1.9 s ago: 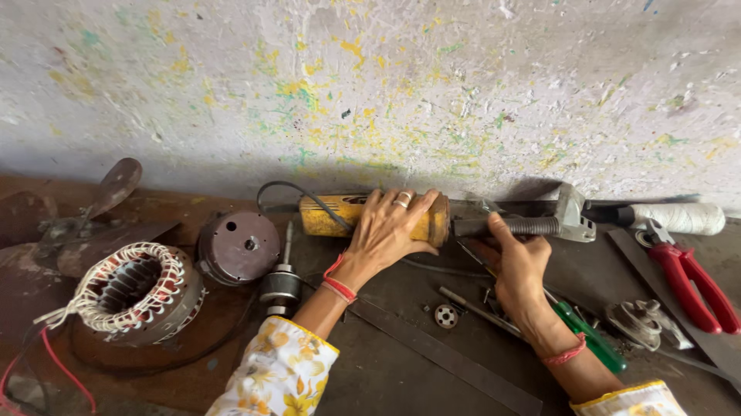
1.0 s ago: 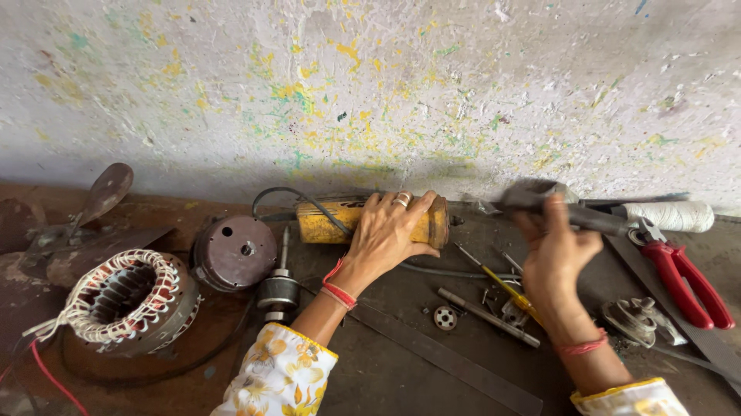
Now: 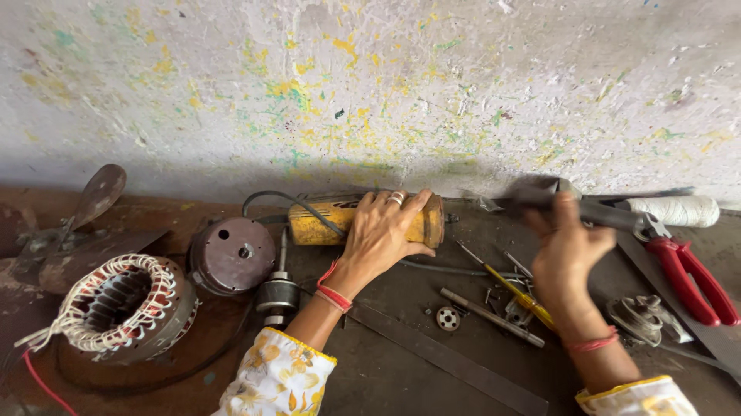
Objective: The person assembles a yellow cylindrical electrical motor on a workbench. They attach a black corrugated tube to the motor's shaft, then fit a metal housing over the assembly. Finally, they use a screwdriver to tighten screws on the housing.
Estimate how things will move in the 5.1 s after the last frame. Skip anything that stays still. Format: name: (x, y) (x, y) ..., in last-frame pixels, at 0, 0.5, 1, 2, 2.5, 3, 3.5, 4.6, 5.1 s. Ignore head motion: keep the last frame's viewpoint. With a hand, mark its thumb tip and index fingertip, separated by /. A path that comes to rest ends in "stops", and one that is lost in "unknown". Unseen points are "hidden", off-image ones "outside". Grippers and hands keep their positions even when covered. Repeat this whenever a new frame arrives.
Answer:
black ribbed tube: (579, 209) (604, 208) (612, 206) (651, 218) (619, 222) (560, 215) (494, 222) (556, 214) (595, 211)
right hand: (570, 196)/(574, 207) (599, 191)/(604, 203) (608, 193)/(617, 210) (621, 204)/(619, 214) (549, 193)/(590, 198) (519, 195)/(544, 193) (487, 220)/(509, 212) (542, 203)/(547, 201) (579, 200)/(595, 216)

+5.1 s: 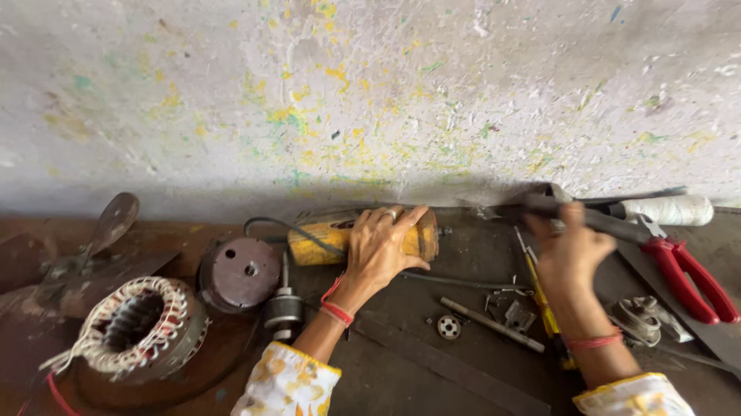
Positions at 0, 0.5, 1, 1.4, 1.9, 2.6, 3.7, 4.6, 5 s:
yellow cylindrical motor body: (362, 238) (359, 239) (360, 237) (360, 237) (358, 238) (359, 240) (355, 240) (384, 237) (384, 238)
black ribbed tube: (585, 217) (539, 228) (531, 230) (522, 232) (487, 228) (481, 213) hidden hidden hidden
left hand: (426, 267)/(425, 204) (422, 266)/(418, 204) (421, 266)/(416, 204) (421, 266)/(418, 205) (420, 267)/(419, 206) (419, 268)/(419, 208) (310, 185)/(296, 160) (332, 208)/(329, 195) (334, 248)/(340, 212)
right hand: (569, 207)/(585, 222) (530, 216)/(535, 217) (508, 223)/(510, 226) (499, 224)/(510, 227) (479, 219)/(490, 217) (472, 203)/(485, 200) (434, 256)/(453, 201) (438, 265)/(444, 215) (441, 263)/(448, 214)

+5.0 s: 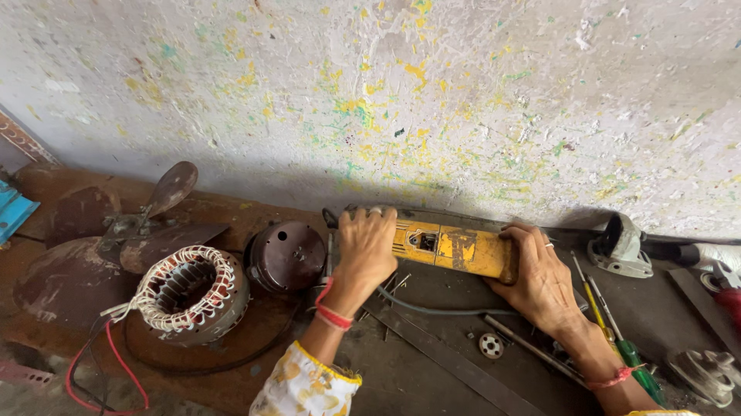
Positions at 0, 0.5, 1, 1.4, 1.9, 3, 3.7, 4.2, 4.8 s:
yellow cylindrical motor body: (433, 245) (441, 234) (447, 240) (452, 240) (451, 241) (451, 240) (437, 237) (438, 240) (441, 243)
left hand: (379, 248)/(390, 212) (404, 238)/(411, 198) (406, 246)/(428, 201) (409, 250)/(430, 200) (408, 248)/(426, 198) (407, 245)/(426, 195) (393, 254)/(393, 208) (398, 254)/(409, 215) (397, 247)/(412, 220)
right hand: (491, 280)/(508, 230) (489, 276)/(509, 225) (507, 286)/(516, 226) (513, 284)/(519, 227) (512, 286)/(517, 227) (513, 287)/(521, 221) (534, 261)/(543, 227) (525, 251)/(526, 234) (528, 249)/(531, 237)

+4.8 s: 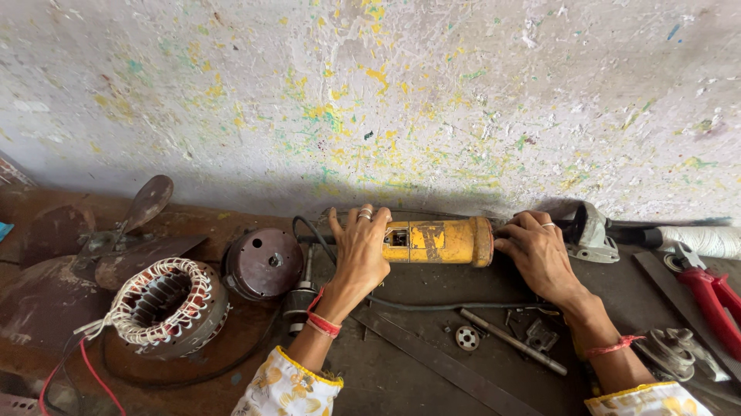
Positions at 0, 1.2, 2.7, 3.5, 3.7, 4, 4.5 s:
left hand: (372, 248)/(386, 221) (383, 237)/(403, 215) (377, 240)/(393, 215) (412, 256)/(399, 200) stops
right hand: (498, 243)/(501, 231) (506, 254)/(508, 236) (505, 251)/(505, 231) (533, 243)/(506, 226) (540, 249)/(509, 232) (538, 245)/(511, 228) (550, 236)/(535, 215)

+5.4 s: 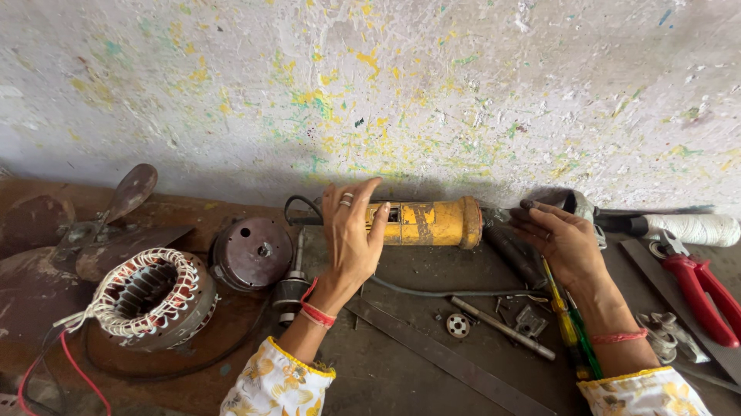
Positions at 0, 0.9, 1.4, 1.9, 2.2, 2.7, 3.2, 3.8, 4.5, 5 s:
small clear plastic scrap: (497, 216) (497, 216) (506, 211) (516, 205) (519, 213) (506, 223) (504, 271) (504, 271) (483, 191) (494, 210)
left hand: (385, 204)/(377, 177) (414, 224)/(399, 221) (413, 221)/(399, 218) (424, 232)/(410, 227) (426, 235)/(412, 227) (431, 238)/(418, 228) (432, 238)/(422, 222) (487, 264)/(482, 257) (460, 198)/(456, 193) (474, 199)/(472, 209)
right hand: (539, 211)/(528, 204) (539, 200)/(535, 196) (505, 211)/(510, 202) (514, 206)/(519, 207) (528, 211)/(524, 202) (539, 207)/(523, 203) (545, 190)/(529, 198) (575, 186)/(525, 203) (535, 207)/(542, 191) (499, 218)/(509, 198)

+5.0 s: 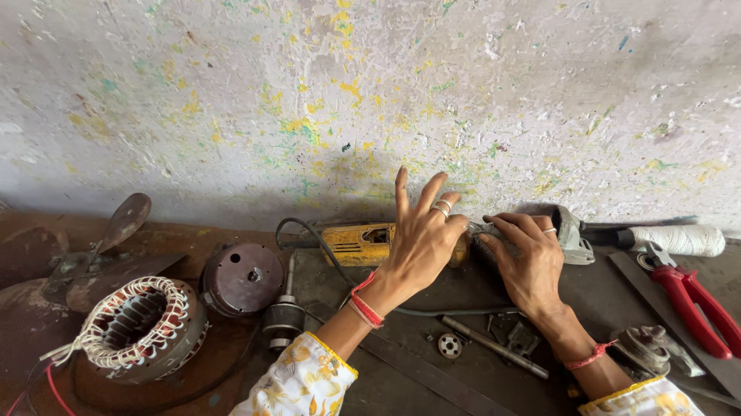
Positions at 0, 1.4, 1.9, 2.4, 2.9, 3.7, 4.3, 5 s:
yellow cylindrical motor body: (394, 244) (394, 244) (394, 244) (396, 245) (393, 245) (380, 245) (381, 243) (379, 250)
black ribbed tube: (493, 266) (493, 266) (493, 266) (499, 264) (503, 253) (505, 239) (511, 238) (513, 245)
left hand: (459, 220)/(458, 229) (330, 180)/(322, 164) (436, 227)/(422, 199) (448, 262)/(429, 224) (469, 284)/(447, 201) (450, 272)/(436, 206) (453, 274)/(439, 206) (451, 278)/(438, 212)
right hand: (485, 238)/(493, 219) (574, 201)/(496, 205) (503, 228)/(507, 215) (501, 241)/(505, 229) (493, 258)/(508, 225) (506, 229)/(520, 225) (497, 235)/(523, 226) (504, 237)/(508, 239)

